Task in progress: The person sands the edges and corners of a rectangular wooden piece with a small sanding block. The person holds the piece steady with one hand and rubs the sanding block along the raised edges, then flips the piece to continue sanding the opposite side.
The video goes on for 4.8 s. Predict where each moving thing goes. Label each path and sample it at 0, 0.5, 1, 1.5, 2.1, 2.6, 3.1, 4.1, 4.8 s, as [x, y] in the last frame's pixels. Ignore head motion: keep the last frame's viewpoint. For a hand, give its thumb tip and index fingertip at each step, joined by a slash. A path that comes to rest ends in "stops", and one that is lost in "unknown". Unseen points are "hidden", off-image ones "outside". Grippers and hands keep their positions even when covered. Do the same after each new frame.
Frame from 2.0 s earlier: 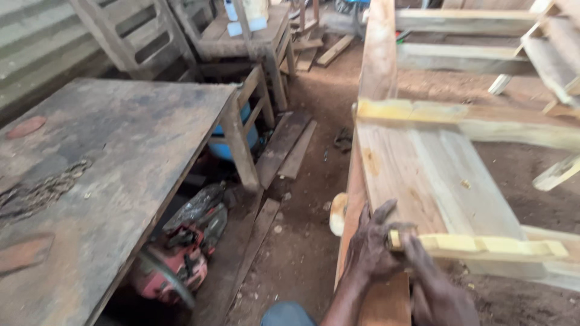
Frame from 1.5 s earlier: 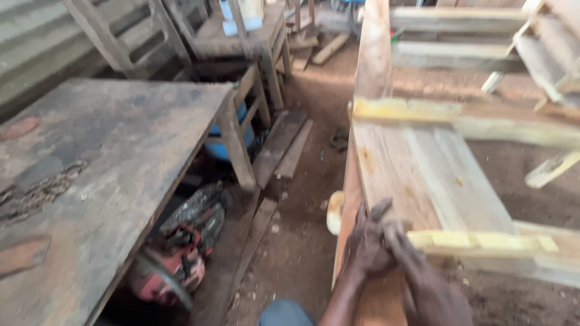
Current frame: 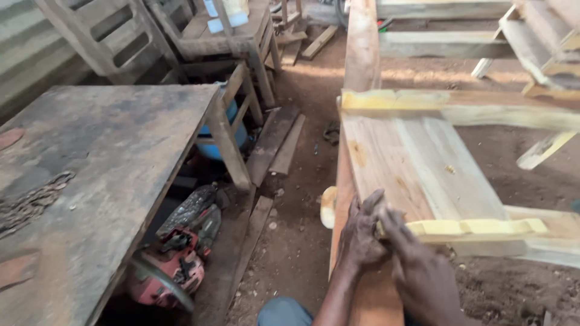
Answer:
small sanding block: [386, 220] [384, 228] [379, 223] [383, 223] [390, 239] [385, 216] [396, 236] [397, 234] [397, 224]
right hand: [403, 258]/[388, 211] [406, 264]/[381, 217] [402, 268]/[381, 215] [406, 275]/[380, 222] [399, 268]/[376, 229] [401, 252]/[385, 204] [409, 270]/[392, 227] [407, 260]/[394, 224] [405, 253]/[395, 215]

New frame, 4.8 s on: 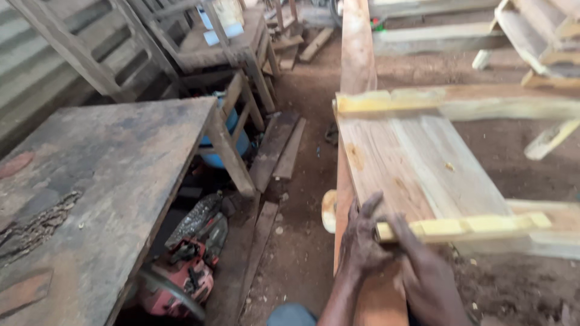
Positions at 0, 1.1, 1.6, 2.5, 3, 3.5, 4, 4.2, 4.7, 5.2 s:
left hand: [404, 247]/[399, 217] [402, 249]/[398, 213] [403, 248]/[398, 212] [408, 244]/[400, 206] [413, 247]/[400, 208] [407, 245]/[401, 210] [411, 250]/[400, 214] [405, 244]/[401, 209] [408, 238]/[404, 206] [403, 235]/[399, 204]
right hand: [407, 257]/[395, 219] [409, 265]/[392, 219] [411, 262]/[392, 216] [405, 254]/[396, 214] [406, 256]/[396, 209] [408, 267]/[394, 222] [410, 257]/[394, 212] [416, 274]/[402, 227] [406, 268]/[400, 222] [413, 275]/[397, 220]

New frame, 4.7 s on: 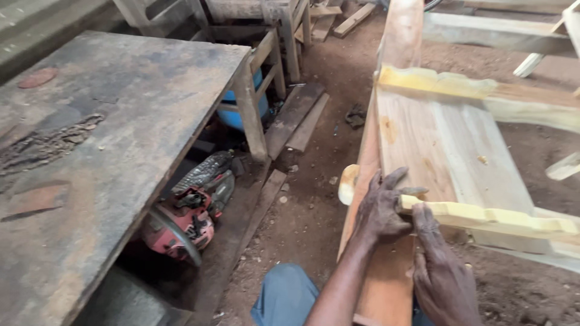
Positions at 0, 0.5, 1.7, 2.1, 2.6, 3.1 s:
small sanding block: [420, 216] [418, 212] [425, 213] [426, 221] [441, 198] [441, 216]
right hand: [416, 250]/[420, 206] [421, 258]/[418, 203] [418, 245]/[422, 197] [431, 263]/[425, 219] [438, 232]/[436, 189] [443, 259]/[437, 203]

